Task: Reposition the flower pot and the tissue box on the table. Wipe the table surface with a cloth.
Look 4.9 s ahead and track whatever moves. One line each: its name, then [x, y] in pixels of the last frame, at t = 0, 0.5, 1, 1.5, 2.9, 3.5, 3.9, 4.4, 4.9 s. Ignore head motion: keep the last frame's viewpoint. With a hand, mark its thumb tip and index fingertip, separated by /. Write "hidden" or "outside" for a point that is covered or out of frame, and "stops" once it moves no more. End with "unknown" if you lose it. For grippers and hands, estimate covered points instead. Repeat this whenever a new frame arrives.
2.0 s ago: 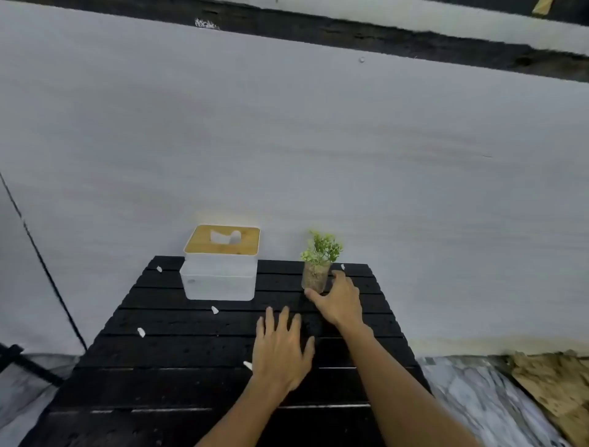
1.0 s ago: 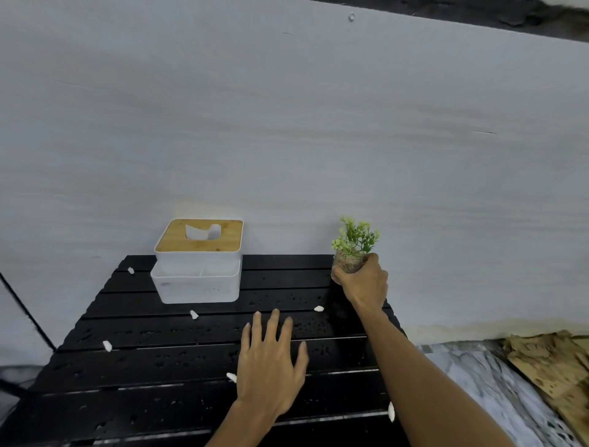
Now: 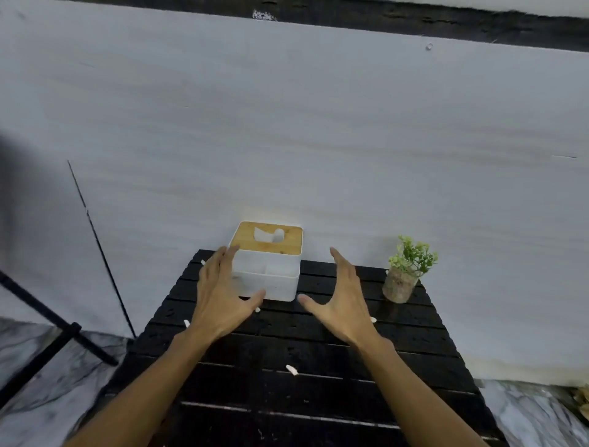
white tissue box with wooden lid: [267, 261] [264, 259] [278, 246] [327, 238] [335, 267] stops
left hand: [266, 294]/[237, 247] [254, 290]/[238, 244] [268, 281]/[249, 231] [316, 279]/[298, 221] [326, 295]/[307, 246] outside/[290, 378] outside outside outside/[270, 440]
right hand: [300, 298]/[332, 249] [269, 295]/[294, 244] [283, 286]/[307, 236] [332, 285]/[365, 230] [343, 306]/[371, 253] [386, 429]/[401, 370] outside outside outside

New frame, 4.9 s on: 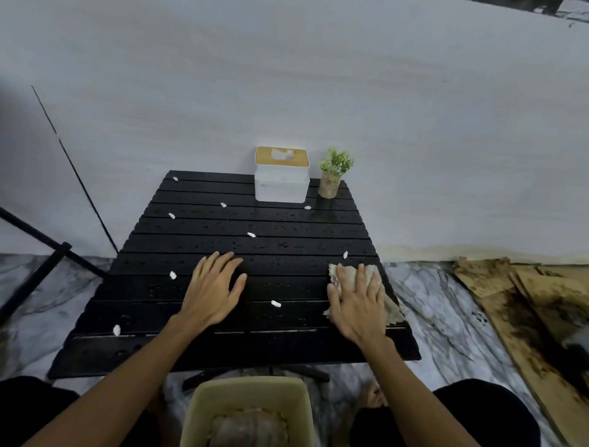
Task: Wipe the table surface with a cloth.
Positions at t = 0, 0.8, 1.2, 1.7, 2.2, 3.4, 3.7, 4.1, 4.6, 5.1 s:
grey wiping cloth: [361, 291] [343, 254] [363, 259] [338, 245] [305, 231] [322, 209] [314, 221] [320, 213] [324, 219] [295, 212]
white paper scrap: [307, 207] [307, 207] [307, 207] [307, 207] [307, 207] [302, 217] [301, 219] [287, 224] [267, 230] [267, 230]
left hand: [243, 278]/[238, 263] [245, 255]/[238, 242] [245, 248]/[236, 236] [243, 237]/[237, 231] [242, 235]/[238, 226] [243, 237]/[238, 228] [243, 237]/[239, 229] [242, 235]/[239, 224] stops
right hand: [333, 288]/[343, 267] [326, 254]/[333, 236] [355, 257]/[363, 246] [326, 244]/[327, 229] [292, 233]/[289, 223] [308, 207]/[314, 202] [308, 223]/[301, 214] [306, 213]/[310, 206] [313, 217]/[322, 209] [285, 222]/[290, 214]

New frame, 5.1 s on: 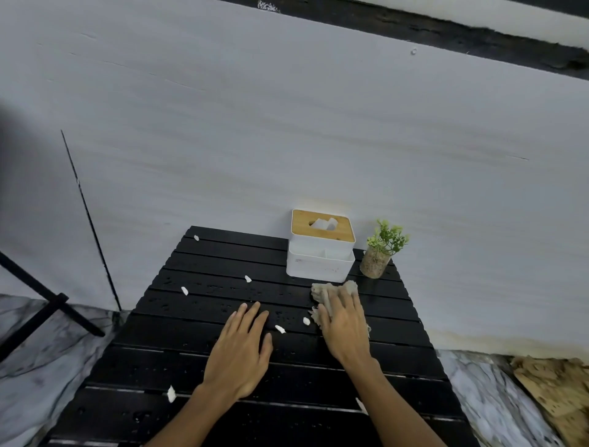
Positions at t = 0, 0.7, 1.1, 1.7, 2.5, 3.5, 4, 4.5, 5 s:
small potted plant: [378, 254] [378, 254] [378, 254] [378, 254] [378, 254] [378, 254] [379, 253] [388, 236] [354, 213]
grey wiping cloth: [337, 300] [306, 292] [288, 292] [292, 321] [330, 303] [397, 323] [397, 322] [393, 296] [376, 267]
left hand: [270, 336]/[266, 308] [269, 337]/[265, 307] [261, 334]/[255, 305] [251, 337]/[248, 299] [252, 338]/[248, 303] [387, 283]/[374, 262] [387, 272]/[371, 263] [399, 260]/[378, 246] [363, 238]/[340, 222]
right hand: [322, 310]/[328, 297] [295, 296]/[295, 290] [285, 295]/[283, 289] [295, 317]/[283, 317] [328, 310]/[325, 304] [391, 334]/[388, 326] [392, 329]/[386, 325] [390, 296]/[387, 291] [375, 272]/[368, 277]

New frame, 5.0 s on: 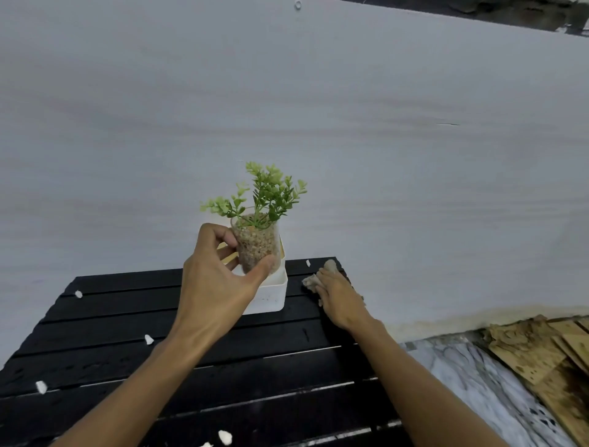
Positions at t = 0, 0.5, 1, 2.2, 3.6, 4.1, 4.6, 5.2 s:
small potted plant: [259, 229] [246, 225] [246, 226] [256, 232] [259, 229] [278, 230] [323, 246] [329, 264]
grey wiping cloth: [322, 279] [325, 264] [326, 267] [308, 284] [308, 274] [324, 324] [331, 340] [332, 354]
left hand: [275, 262]/[238, 246] [262, 258]/[225, 243] [263, 261]/[223, 245] [270, 268]/[234, 253] [274, 263]/[238, 246] [295, 265]/[257, 248] [336, 276]/[308, 262] [341, 288]/[315, 278]
right hand: [321, 285]/[315, 292] [315, 258]/[315, 262] [331, 261]/[330, 276] [298, 296]/[291, 290] [288, 283]/[282, 281] [335, 328]/[319, 323] [334, 351]/[321, 338] [339, 368]/[322, 359]

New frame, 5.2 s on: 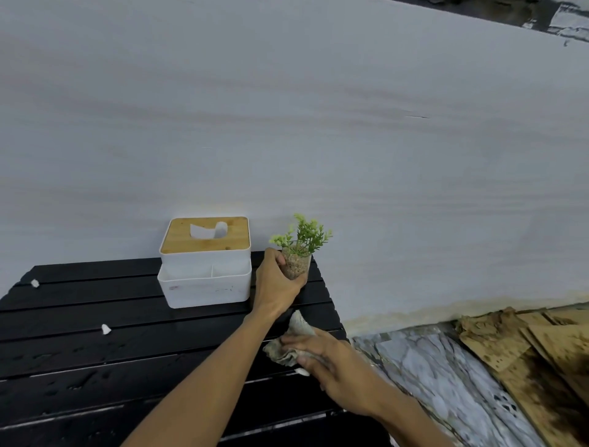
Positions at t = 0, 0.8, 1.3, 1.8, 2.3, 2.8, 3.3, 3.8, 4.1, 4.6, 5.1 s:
white tissue box with wooden lid: [206, 261] [206, 261] [206, 261] [189, 250] [150, 201] [152, 195] [144, 192] [136, 184] [130, 197] [161, 235] [196, 265]
grey wiping cloth: [292, 343] [296, 327] [285, 310] [259, 313] [254, 271] [207, 303] [227, 271] [128, 329] [190, 293] [174, 344] [185, 391]
left hand: [307, 279]/[282, 269] [283, 300]/[272, 288] [189, 303]/[186, 280] [166, 284]/[166, 269] [119, 236]/[116, 215] [118, 228]/[114, 205] [107, 225]/[101, 202] [94, 223]/[86, 197] [85, 237]/[81, 212] [127, 275]/[125, 255] [173, 302]/[170, 286]
right hand: [298, 356]/[282, 348] [302, 336]/[288, 323] [266, 324]/[273, 302] [239, 325]/[248, 301] [242, 280]/[241, 272] [205, 312]/[198, 302] [211, 274]/[218, 264] [122, 345]/[118, 335] [196, 293]/[182, 291] [176, 368]/[165, 343] [188, 421]/[175, 399]

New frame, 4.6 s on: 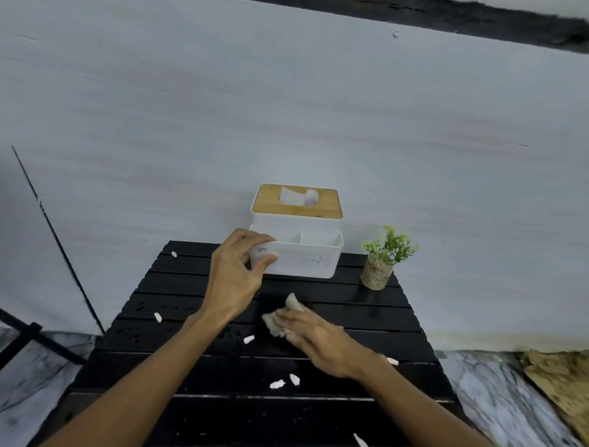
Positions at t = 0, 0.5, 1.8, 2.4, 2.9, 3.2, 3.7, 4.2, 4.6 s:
white tissue box with wooden lid: [296, 229] [305, 257] stops
grey wiping cloth: [287, 317] [304, 354] [392, 310] [303, 363] [306, 315] [235, 346] [224, 309] [223, 283] [205, 291]
left hand: [274, 257]/[273, 242] [288, 284]/[287, 271] [274, 286]/[271, 270] [207, 362]/[211, 342] [157, 371]/[164, 346] [145, 369]/[154, 343] [139, 359]/[143, 333] [141, 359]/[144, 332] [140, 356]/[136, 322]
right hand: [291, 336]/[278, 315] [310, 376]/[294, 359] [399, 310]/[381, 310] [314, 369]/[298, 362] [289, 329]/[287, 317] [238, 359]/[222, 354] [205, 327]/[202, 325] [219, 277]/[212, 283] [196, 309]/[197, 291]

